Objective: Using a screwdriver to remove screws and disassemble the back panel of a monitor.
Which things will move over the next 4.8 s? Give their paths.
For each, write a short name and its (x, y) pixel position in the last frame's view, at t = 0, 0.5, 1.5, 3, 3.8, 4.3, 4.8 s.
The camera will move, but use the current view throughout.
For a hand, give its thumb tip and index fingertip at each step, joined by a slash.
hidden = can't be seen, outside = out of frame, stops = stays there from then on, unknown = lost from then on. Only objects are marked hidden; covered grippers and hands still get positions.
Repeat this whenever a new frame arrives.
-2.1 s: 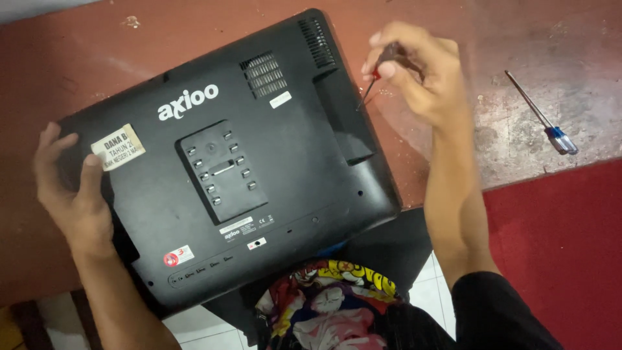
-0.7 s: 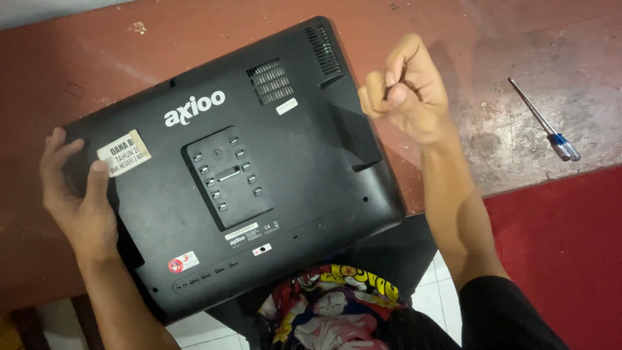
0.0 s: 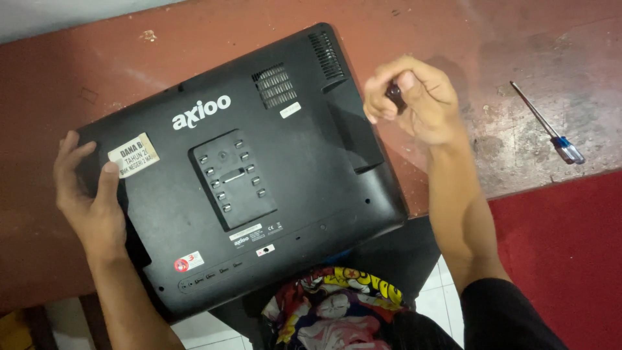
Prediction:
red-handled screwdriver: (394, 94) (396, 99) (399, 96) (400, 97) (409, 100) (407, 99) (405, 91)
right hand: (404, 83)/(376, 85) (412, 75)/(392, 88) (397, 103)/(402, 89) (401, 102)/(399, 95) (434, 100)/(407, 96) (398, 106)/(411, 93) (408, 95)/(406, 87)

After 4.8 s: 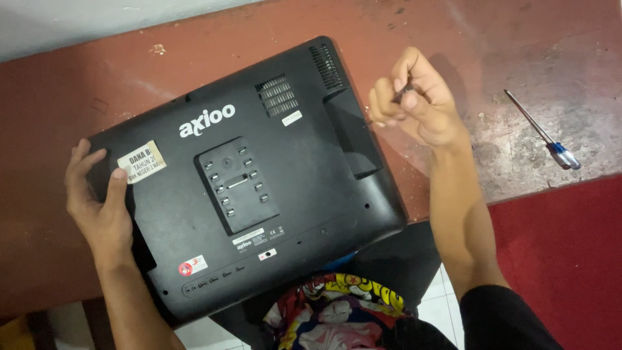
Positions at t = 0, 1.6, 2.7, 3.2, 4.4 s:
red-handled screwdriver: (400, 96) (506, 25) (528, 22) (531, 21) (533, 27)
left hand: (117, 170)/(102, 155) (234, 150)/(225, 130) (238, 151)/(227, 129) (249, 146)/(241, 131) (447, 39)/(444, 36)
right hand: (403, 100)/(401, 93) (575, 10)/outside (602, 13)/(593, 1) (606, 16)/(594, 8) (599, 23)/(588, 13)

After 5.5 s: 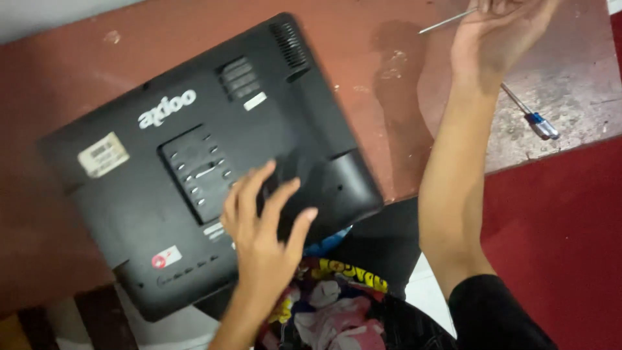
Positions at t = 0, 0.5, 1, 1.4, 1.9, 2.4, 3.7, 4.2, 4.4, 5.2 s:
black Axioo monitor: (214, 167) (210, 167) (213, 168) (209, 149) (185, 129) (185, 99) (174, 116) (172, 120) (173, 121) (169, 116)
red-handled screwdriver: (465, 15) (466, 203) (412, 237) (406, 241) (408, 250) (387, 228) (377, 265) (378, 262) (375, 267) hidden
left hand: (312, 204)/(298, 184) (298, 261)/(247, 237) (290, 259)/(239, 234) (286, 256)/(236, 223) (273, 249)/(217, 216) (288, 250)/(218, 204) (285, 243)/(187, 215) (286, 244)/(186, 209) stops
right hand: outside (494, 190)/(471, 206) (479, 240)/(462, 243) (470, 252)/(447, 252) (421, 252)/(406, 255) (463, 281)/(438, 257) (419, 286)/(410, 279) (421, 293)/(411, 288) (417, 301)/(409, 292) (412, 288)/(401, 280)

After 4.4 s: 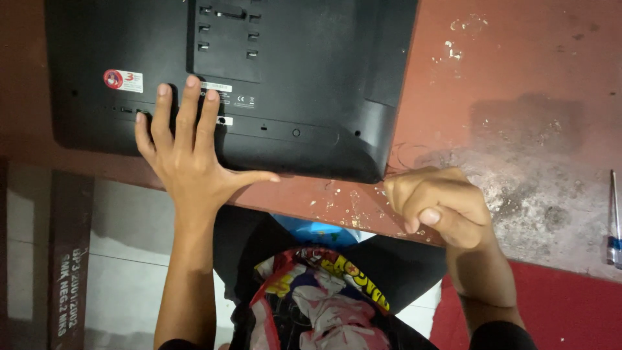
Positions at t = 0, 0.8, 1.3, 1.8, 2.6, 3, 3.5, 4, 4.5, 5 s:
black Axioo monitor: (228, 53) (227, 48) (228, 46) (228, 43) (228, 38) stops
red-handled screwdriver: (384, 180) hidden hidden hidden (393, 180) (399, 187) (407, 195) (406, 199) (418, 191) (416, 189)
right hand: (423, 213)/(409, 231) (419, 205)/(403, 219) (415, 210)/(398, 225) (415, 201)/(422, 186) (417, 211)/(418, 198) (414, 206)/(396, 207) (428, 192)/(411, 193) (417, 198)/(410, 190) (422, 204)/(418, 189) (420, 207)/(414, 189)

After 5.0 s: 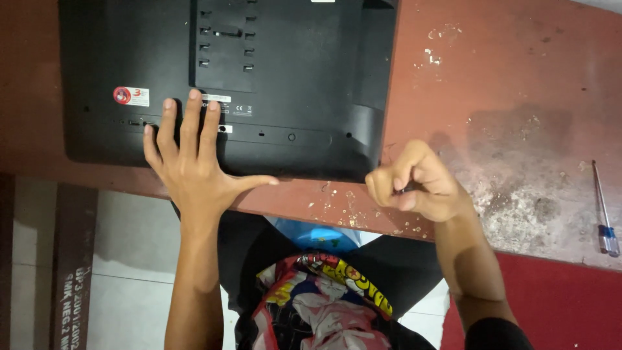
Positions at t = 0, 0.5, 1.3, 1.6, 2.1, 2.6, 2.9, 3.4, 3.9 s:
red-handled screwdriver: (402, 189) (399, 189) (407, 189) (406, 188) (406, 191) (415, 194) (417, 193) (419, 190) (411, 190)
right hand: (406, 205)/(401, 189) (406, 195)/(399, 189) (431, 187)/(397, 190) (415, 189)/(391, 202) (417, 189)/(399, 201) (421, 195)/(400, 214) (431, 197)/(418, 191) (424, 200)/(416, 188) (421, 199)/(410, 187)

